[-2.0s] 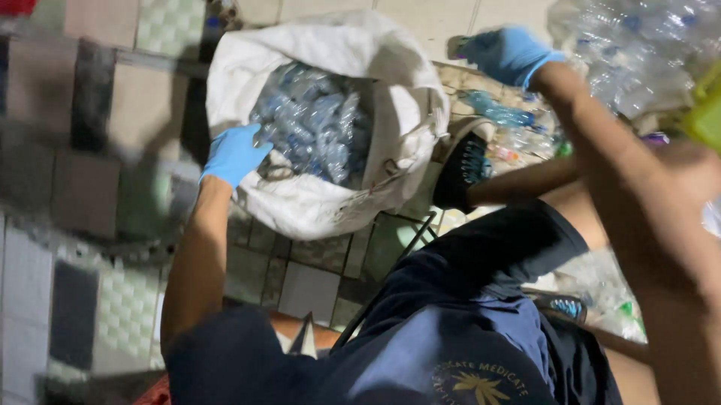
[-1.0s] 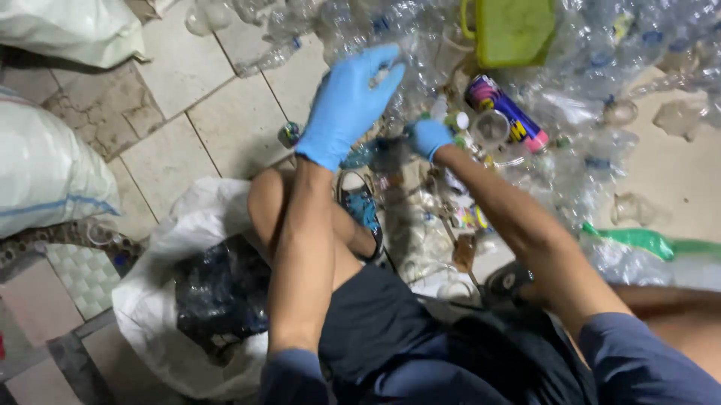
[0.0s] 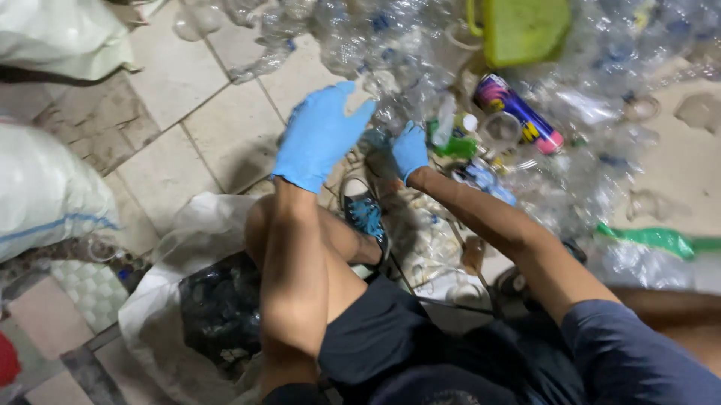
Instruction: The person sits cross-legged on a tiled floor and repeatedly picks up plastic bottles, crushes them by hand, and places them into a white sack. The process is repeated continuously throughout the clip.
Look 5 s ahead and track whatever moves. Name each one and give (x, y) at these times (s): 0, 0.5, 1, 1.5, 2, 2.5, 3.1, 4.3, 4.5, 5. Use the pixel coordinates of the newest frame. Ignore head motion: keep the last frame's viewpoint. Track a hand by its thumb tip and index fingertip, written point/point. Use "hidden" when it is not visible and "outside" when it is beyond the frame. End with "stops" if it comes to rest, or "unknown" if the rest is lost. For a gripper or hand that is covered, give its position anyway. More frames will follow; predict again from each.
blue-tinted plastic bottle: (380, 142) (462, 155) (483, 177) (499, 198) (525, 222) (524, 202) (509, 232) (517, 219) (490, 205) (479, 187)
left hand: (372, 101)/(354, 91) (393, 115)/(372, 96) (470, 165)/(441, 157) (518, 147)/(529, 148) (540, 172)/(542, 183) (529, 148)/(526, 162) (524, 158)/(496, 190) (511, 162)/(494, 188) (457, 131)/(449, 158) (446, 129)/(440, 136)
right hand: (389, 139)/(409, 123) (482, 162)/(489, 168) (521, 194)/(515, 171) (532, 253)/(555, 226) (555, 235)/(503, 228) (508, 232)/(545, 196) (480, 279)/(500, 252) (549, 219)/(550, 216) (540, 231)/(499, 213) (482, 228)/(491, 201)

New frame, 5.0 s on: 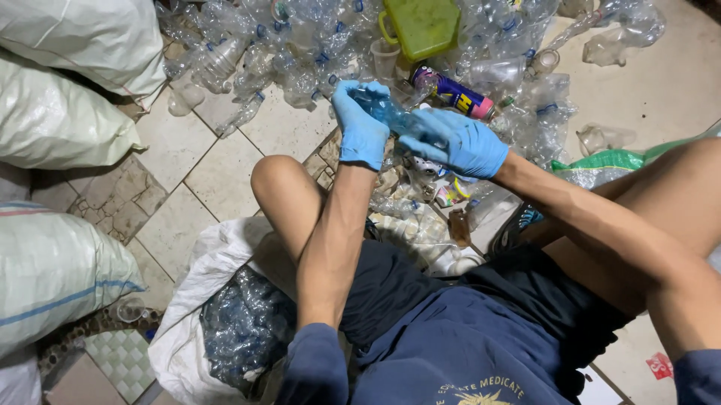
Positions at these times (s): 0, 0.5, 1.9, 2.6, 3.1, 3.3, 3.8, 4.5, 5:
blue-tinted plastic bottle: (394, 115) (399, 113) (396, 120) (408, 109) (423, 137) (422, 129) (420, 127) (426, 117) (435, 138)
left hand: (360, 83)/(356, 88) (360, 83)/(358, 87) (375, 85)/(366, 93) (372, 58)/(376, 88) (441, 77)/(424, 97) (429, 63)/(422, 92) (423, 92)/(417, 102) (418, 76)/(422, 92) (475, 132)/(460, 141)
right hand: (409, 147)/(410, 126) (427, 134)/(430, 106) (436, 133)/(401, 143) (429, 124)/(428, 91) (446, 132)/(418, 123) (449, 132)/(426, 116) (432, 180)/(430, 141) (466, 75)/(463, 120) (469, 115)/(459, 158)

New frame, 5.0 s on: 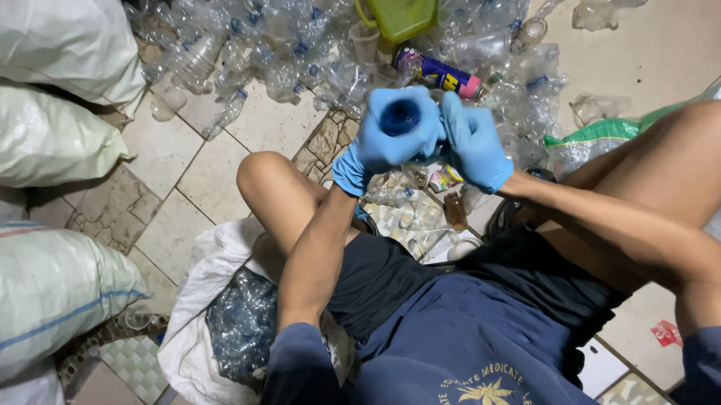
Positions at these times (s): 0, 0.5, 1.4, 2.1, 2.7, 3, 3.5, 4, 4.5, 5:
blue-tinted plastic bottle: (415, 126) (433, 84) (269, 276) (245, 316) (222, 307) stops
clear plastic bottle with blue neck ring: hidden hidden hidden hidden hidden hidden hidden hidden (429, 93) (389, 137)
left hand: (447, 121)/(432, 132) (437, 82)/(436, 71) (240, 300)/(237, 289) (220, 341)/(235, 333) (234, 322)/(245, 314) (249, 294)/(253, 288) (336, 103)/(345, 105) (379, 121)/(369, 126) (334, 74)/(342, 82) (341, 70)/(356, 94)
right hand: (446, 100)/(440, 145) (482, 38)/(454, 76) (462, 137)/(489, 140) (471, 146)/(487, 152) (474, 147)/(490, 152) (467, 150)/(491, 154) (444, 110)/(452, 109) (416, 75)/(419, 71) (425, 103)/(434, 85) (445, 91)/(405, 138)

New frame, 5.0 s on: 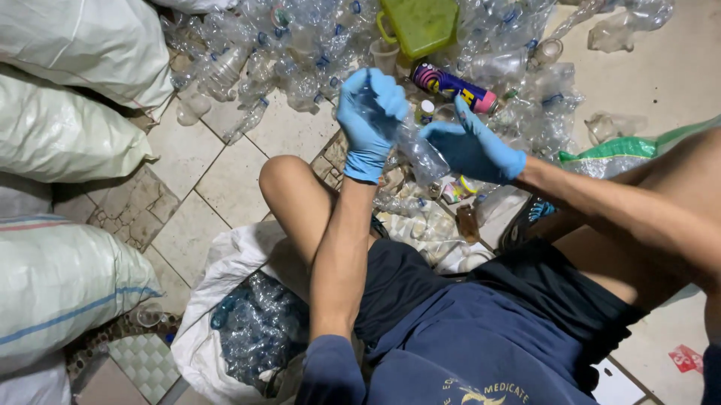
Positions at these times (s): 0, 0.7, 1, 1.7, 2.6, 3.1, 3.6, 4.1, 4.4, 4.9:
clear plastic bottle with blue neck ring: (406, 139) (415, 133) (417, 142) (426, 155) (423, 168) (422, 192) (423, 166) (431, 173) (420, 172) (423, 158)
left hand: (363, 74)/(375, 97) (406, 95)/(412, 110) (411, 107)/(408, 125) (373, 100)/(373, 141) (380, 107)/(371, 148) (395, 135)/(379, 166) (429, 119)/(429, 144) (430, 136)/(413, 167) (407, 127)/(395, 163) (405, 103)/(404, 140)
right hand: (461, 98)/(420, 142) (413, 166)/(427, 167) (425, 171)/(438, 151) (429, 149)/(446, 177) (447, 158)/(420, 174) (451, 220)/(441, 217) (440, 198)/(435, 196) (435, 204)/(437, 191) (430, 199)/(435, 192) (434, 147)/(456, 179)

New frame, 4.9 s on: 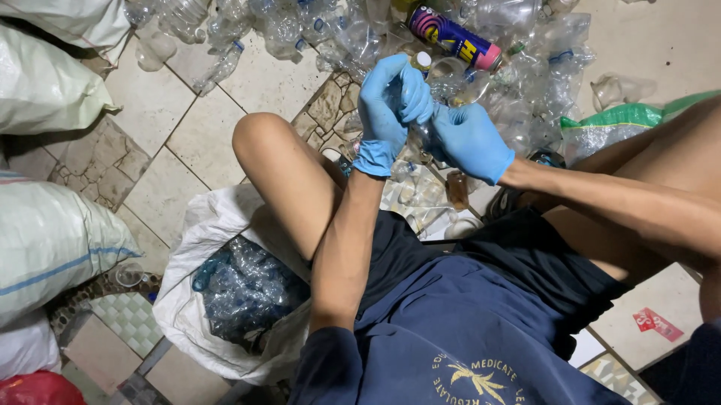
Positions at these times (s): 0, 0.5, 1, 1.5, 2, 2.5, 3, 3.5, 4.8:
clear plastic bottle with blue neck ring: (421, 124) (421, 120) (413, 119) (418, 132) (425, 112) (426, 117) (431, 91) (440, 121) (454, 164)
left hand: (404, 55)/(400, 103) (406, 63)/(397, 87) (405, 64)/(401, 83) (376, 54)/(369, 109) (420, 56)/(417, 83) (428, 95)/(428, 104) (366, 71)/(368, 39) (437, 88)/(427, 111) (462, 196)/(462, 192)
right hand: (434, 110)/(455, 148) (431, 138)/(432, 127) (418, 145)/(432, 131) (424, 134)/(453, 168) (418, 128)/(437, 138) (429, 150)/(446, 142) (426, 105)/(460, 133) (433, 126)/(476, 152) (454, 150)/(479, 156)

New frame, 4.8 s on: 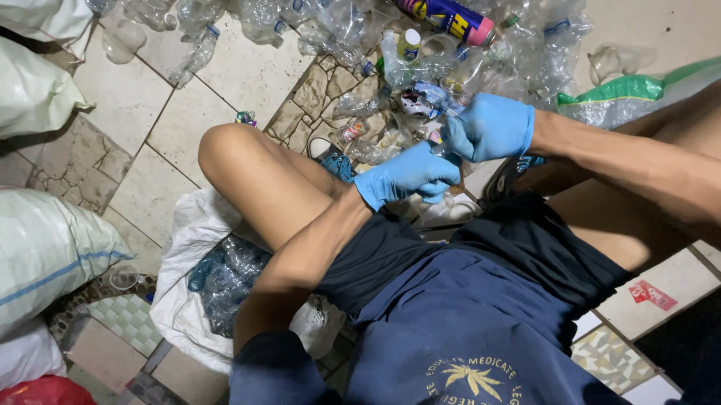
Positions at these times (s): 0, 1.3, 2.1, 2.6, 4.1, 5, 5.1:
clear plastic bottle with blue neck ring: (447, 149) (433, 67) (275, 110) (243, 286) hidden hidden hidden
left hand: (457, 182)/(457, 177) (436, 62)/(452, 90) (278, 100)/(308, 120) (242, 269)/(247, 266) (196, 300)/(198, 289) (321, 9)/(309, 28) (321, 3)/(307, 23)
right hand: (446, 134)/(473, 139) (439, 58)/(456, 95) (457, 88)/(478, 88) (485, 79)/(490, 75) (485, 88)/(499, 85) outside outside

